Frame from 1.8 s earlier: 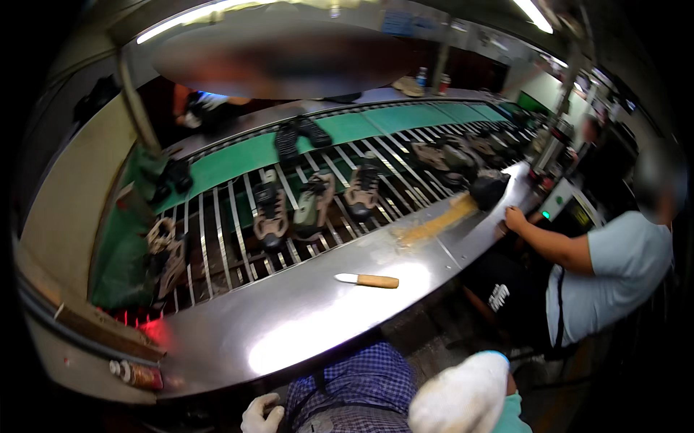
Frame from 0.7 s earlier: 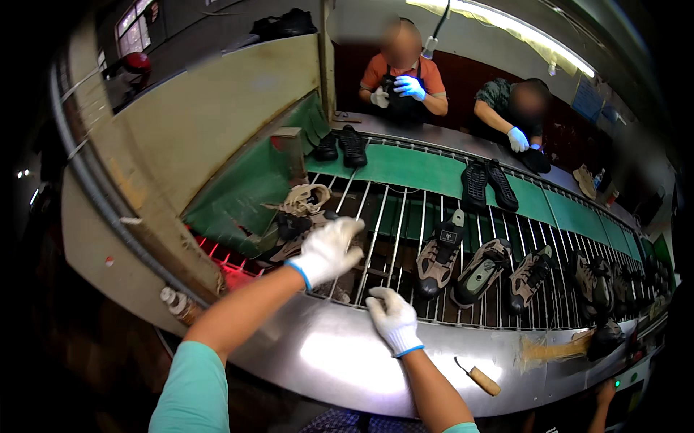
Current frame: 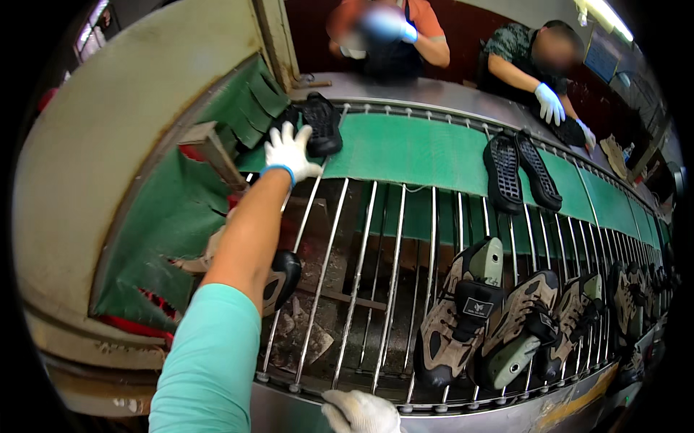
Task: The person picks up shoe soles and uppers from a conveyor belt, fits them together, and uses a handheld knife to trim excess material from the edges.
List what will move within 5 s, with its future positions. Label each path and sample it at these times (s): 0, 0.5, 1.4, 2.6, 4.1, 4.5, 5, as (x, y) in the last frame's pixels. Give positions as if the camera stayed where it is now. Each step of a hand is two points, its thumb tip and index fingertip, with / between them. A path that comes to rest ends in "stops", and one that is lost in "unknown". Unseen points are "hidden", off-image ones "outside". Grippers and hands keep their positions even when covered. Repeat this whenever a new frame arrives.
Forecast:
black rubber sole: (321, 124) (346, 132) outside outside outside outside outside
black rubber sole: (282, 124) (288, 131) (269, 432) (206, 402) stops
tan and black shoe upper on last: (458, 316) (458, 316) (458, 316) (448, 393) outside outside outside
left hand: (317, 171)/(307, 127) (314, 163)/(324, 143) outside outside outside (350, 427)/(352, 404) outside
right hand: (328, 410)/(330, 397) (323, 405)/(325, 395) (350, 390)/(371, 354) (513, 391)/(523, 371) outside outside outside

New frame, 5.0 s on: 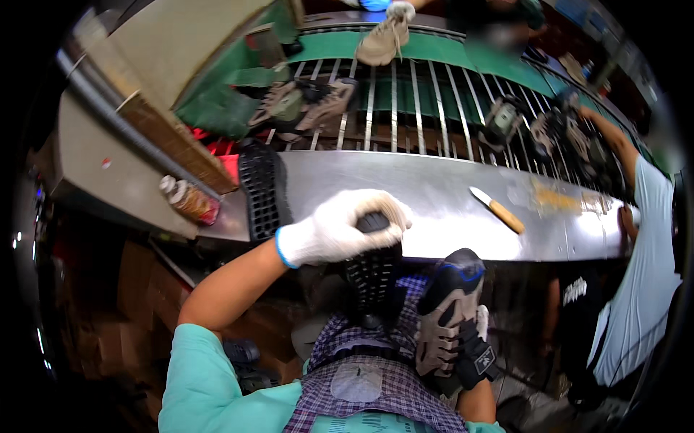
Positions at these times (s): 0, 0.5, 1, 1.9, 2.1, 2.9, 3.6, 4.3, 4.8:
black rubber sole: (373, 271) (436, 261) (430, 273) (428, 285) (429, 283) (419, 259) (433, 291) (456, 298) (456, 303)
tan and black shoe upper on last: (450, 319) (438, 328) (438, 323) (438, 327) (438, 328) (437, 314) (461, 323) (463, 326) (456, 336)
left hand: (397, 239)/(398, 231) (462, 229)/(453, 249) (469, 250)/(457, 261) (471, 267)/(463, 266) (469, 268)/(461, 267) (409, 269)/(415, 255) (439, 268)/(481, 264) (453, 282)/(491, 261) (433, 321)/(466, 275)
right hand: (481, 309)/(439, 314) (455, 319)/(430, 312) (458, 312)/(425, 311) (457, 317)/(432, 310) (457, 317)/(431, 308) (439, 320)/(416, 315) (471, 325)/(439, 315) (477, 330)/(445, 320) (474, 332)/(440, 322)

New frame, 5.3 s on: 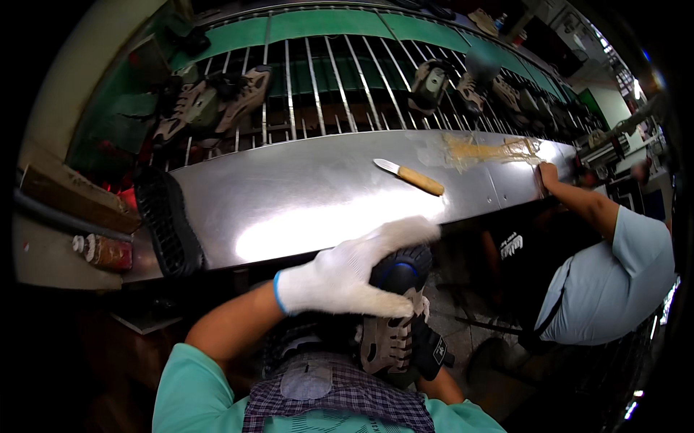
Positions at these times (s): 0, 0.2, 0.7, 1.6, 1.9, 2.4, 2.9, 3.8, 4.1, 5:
black rubber sole: (385, 271) (378, 270) (371, 246) (337, 293) (337, 296) (338, 291) (322, 263) (369, 307) (379, 303) (364, 332)
tan and black shoe upper on last: (393, 325) (383, 328) (377, 308) (307, 309) (304, 312) (301, 318) (298, 313) (308, 328) (347, 304) (345, 302)
left hand: (406, 311)/(424, 233) (400, 305)/(416, 258) (386, 298)/(383, 209) (296, 277)/(301, 226) (295, 270)/(297, 227) (315, 225)/(308, 232) (284, 210)/(292, 219) (272, 286)/(297, 262) (343, 327)/(343, 273) (385, 262)/(388, 257)
right hand: (411, 287)/(372, 290) (402, 291)/(362, 295) (401, 279)/(361, 281) (306, 233)/(300, 210) (315, 238)/(314, 207) (337, 254)/(329, 233) (338, 324)/(330, 270) (449, 388)/(422, 256) (397, 278)/(365, 263) (398, 338)/(384, 313)

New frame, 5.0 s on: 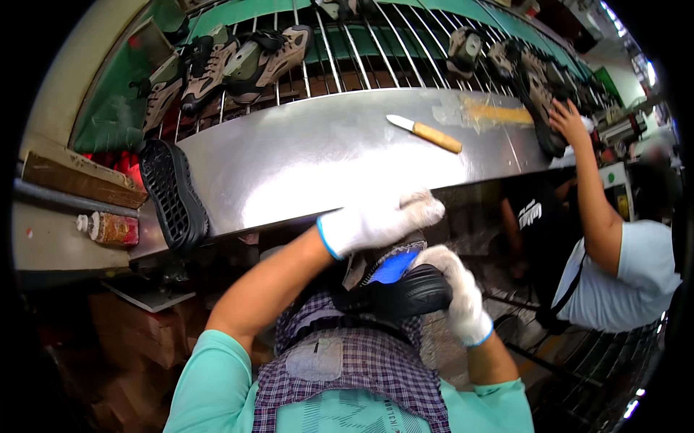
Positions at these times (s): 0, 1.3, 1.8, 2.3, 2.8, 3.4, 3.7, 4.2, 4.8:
black rubber sole: (401, 296) (408, 290) (392, 294) (346, 336) (358, 324) (376, 353) (387, 109) (373, 106) (323, 131)
tan and black shoe upper on last: (380, 263) (390, 243) (380, 249) (343, 287) (349, 279) (347, 288) (339, 135) (349, 140) (317, 167)
left hand: (422, 220)/(424, 216) (390, 312)/(370, 275) (351, 280)/(340, 224) (337, 235)/(350, 255) (350, 229)/(352, 256) (287, 249)/(327, 259) (359, 175)/(311, 133) (354, 196)/(353, 133) (371, 223)/(379, 202)
right hand: (441, 300)/(420, 275) (409, 327)/(434, 257) (388, 333)/(413, 251) (360, 362)/(344, 307) (362, 349)/(362, 277) (385, 363)/(384, 270) (444, 141)/(412, 118) (424, 147)/(426, 117) (387, 159)/(398, 139)

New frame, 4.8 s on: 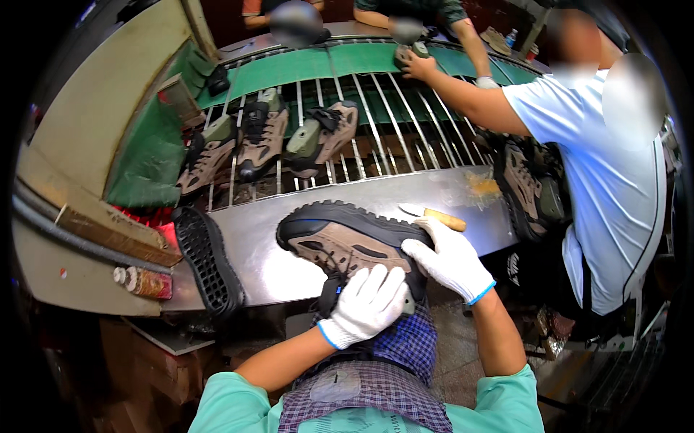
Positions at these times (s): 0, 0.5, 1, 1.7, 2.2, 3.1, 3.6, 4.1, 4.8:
black rubber sole: (352, 220) (352, 221) (361, 212) (359, 218) (353, 216) (304, 188) (304, 200) (339, 204) (350, 201)
tan and black shoe upper on last: (347, 252) (359, 258) (369, 242) (364, 247) (355, 252) (334, 225) (321, 237) (341, 241) (340, 242)
wooden-handled knife: (436, 218) (437, 217) (363, 271) (400, 258) (419, 251) (340, 289) (303, 306) (363, 246) (368, 216)
left hand: (394, 301)/(401, 284) (339, 257)/(334, 206) (347, 265)/(342, 203) (346, 261)/(340, 211) (338, 236)/(325, 223) (293, 216)/(278, 194) (276, 219)/(264, 207) (323, 239)/(307, 200) (343, 246)/(332, 194)
right hand: (408, 245)/(417, 223) (452, 231)/(449, 214) (368, 274)/(354, 279) (370, 272)/(374, 259) (402, 253)/(405, 252) (344, 286)/(340, 248) (315, 308)/(303, 268) (368, 254)/(379, 234) (376, 223)/(399, 218)

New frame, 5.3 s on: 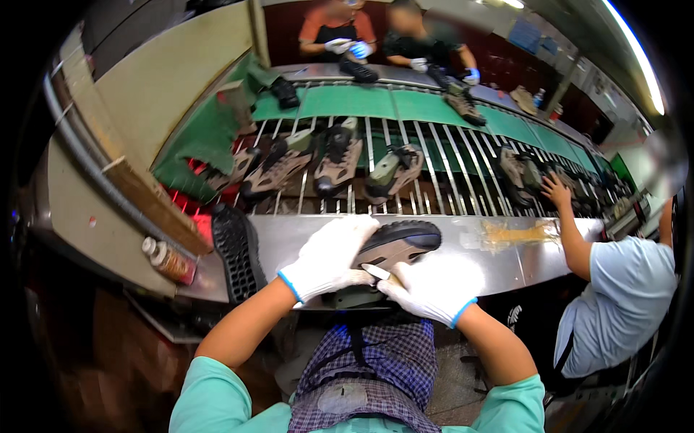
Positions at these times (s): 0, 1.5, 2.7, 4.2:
black rubber sole: (390, 234) (357, 190) (488, 166) (488, 166)
black rubber sole: (237, 254) (237, 254) (237, 254) (244, 278)
tan and black shoe upper on last: (380, 260) (345, 238) (471, 163) (471, 163)
tan and black shoe upper on last: (394, 173) (394, 173) (394, 173) (403, 330)
wooden-handled knife: (385, 276) (473, 255) stops
left hand: (371, 275)/(372, 220) (334, 235)/(307, 193) (331, 290)/(325, 272) (244, 219)/(239, 212)
right hand: (389, 282)/(407, 277) (377, 245)/(392, 197) (432, 177)/(461, 158) (411, 333)/(392, 327)

